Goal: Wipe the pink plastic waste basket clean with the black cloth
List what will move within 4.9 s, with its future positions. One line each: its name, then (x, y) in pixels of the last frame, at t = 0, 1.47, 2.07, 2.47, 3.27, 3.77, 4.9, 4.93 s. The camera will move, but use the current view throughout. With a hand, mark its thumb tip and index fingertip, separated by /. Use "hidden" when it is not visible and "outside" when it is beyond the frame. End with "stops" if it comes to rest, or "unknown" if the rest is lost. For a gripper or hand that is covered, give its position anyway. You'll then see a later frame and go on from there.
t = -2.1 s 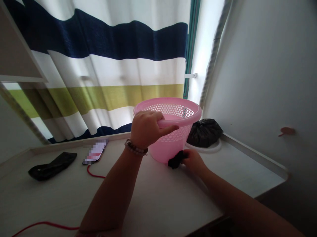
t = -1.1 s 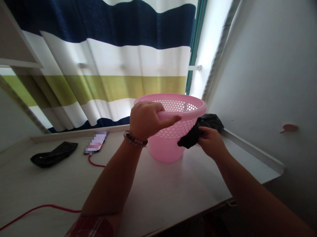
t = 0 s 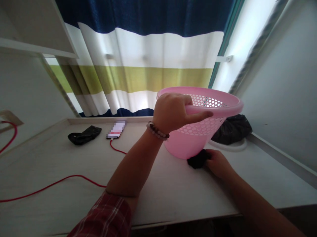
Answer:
pink plastic waste basket: (193, 122) (198, 122) (199, 122) (198, 121) (198, 121) (200, 121) (197, 121) (197, 122)
black cloth: (198, 159) (197, 148) (214, 136) (201, 155) (201, 149) (218, 133) (188, 159) (189, 159)
right hand: (201, 159)/(198, 157) (205, 150)/(198, 147) (220, 136)/(216, 136) (207, 155)/(202, 152) (202, 154)/(204, 145) (223, 132)/(219, 133) (195, 161)/(193, 161) (197, 161)/(194, 161)

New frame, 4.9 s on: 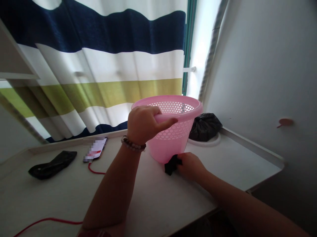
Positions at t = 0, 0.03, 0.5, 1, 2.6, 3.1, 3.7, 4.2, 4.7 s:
black cloth: (172, 165) (173, 164) (187, 140) hidden (182, 160) (177, 152) (190, 136) (181, 161) (183, 154)
right hand: (179, 165)/(177, 165) (180, 164)/(178, 165) (193, 140)/(190, 143) unknown

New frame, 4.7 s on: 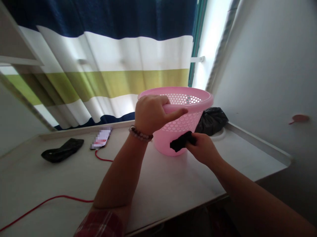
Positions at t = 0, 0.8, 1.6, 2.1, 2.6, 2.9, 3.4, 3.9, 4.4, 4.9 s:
black cloth: (187, 146) (192, 133) (196, 130) (185, 151) (183, 151) (183, 152) (182, 155) stops

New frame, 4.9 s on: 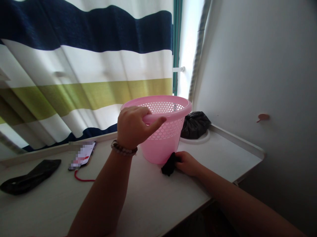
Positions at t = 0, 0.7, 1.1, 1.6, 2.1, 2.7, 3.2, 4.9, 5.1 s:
pink plastic waste basket: (158, 130) (159, 128) (159, 129) (158, 128) (159, 129) (158, 129) (159, 128) (151, 133) (151, 132)
black cloth: (170, 165) (171, 159) (177, 146) (174, 158) (172, 149) (175, 153) hidden (173, 151) (170, 163)
right hand: (177, 165)/(169, 164) (176, 159)/(175, 158) (183, 145)/(179, 146) (178, 159)/(177, 158) (177, 149)/(175, 150) (180, 152)/(178, 155) unknown

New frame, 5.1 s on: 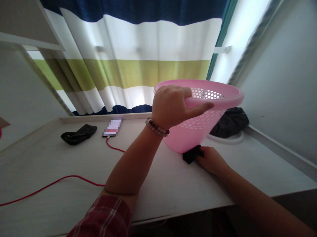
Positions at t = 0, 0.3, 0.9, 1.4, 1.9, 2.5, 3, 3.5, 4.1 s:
pink plastic waste basket: (192, 116) (194, 116) (193, 115) (196, 115) (203, 116) (203, 117) (200, 118) (194, 115) (197, 116)
black cloth: (192, 155) (194, 148) (184, 154) (204, 136) (195, 153) (192, 158) (209, 135) (188, 153) (182, 154)
left hand: (215, 105)/(182, 108) (216, 104)/(183, 108) (215, 105)/(184, 108) (212, 102)/(184, 107) (202, 94)/(178, 105) (196, 92)/(173, 103) (205, 94)/(177, 106) (205, 94)/(180, 106) (203, 95)/(182, 104)
right hand: (197, 156)/(195, 156) (200, 150)/(197, 151) (191, 157)/(191, 158) (211, 138)/(208, 141) (202, 156)/(198, 157) (199, 160)/(195, 160) (211, 138)/(212, 144) (193, 154)/(191, 156) (188, 156)/(188, 159)

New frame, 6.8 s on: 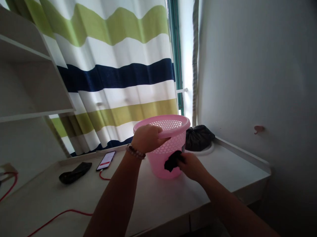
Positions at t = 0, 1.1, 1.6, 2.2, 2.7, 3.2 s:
pink plastic waste basket: (164, 145) (150, 140) (152, 141) (153, 140) (154, 139) (155, 138)
black cloth: hidden (169, 173) (168, 164) (172, 157) (171, 167) (173, 155)
left hand: (171, 137)/(157, 139) (155, 139)/(152, 138) (156, 133)/(156, 132) (157, 132)/(156, 130) stops

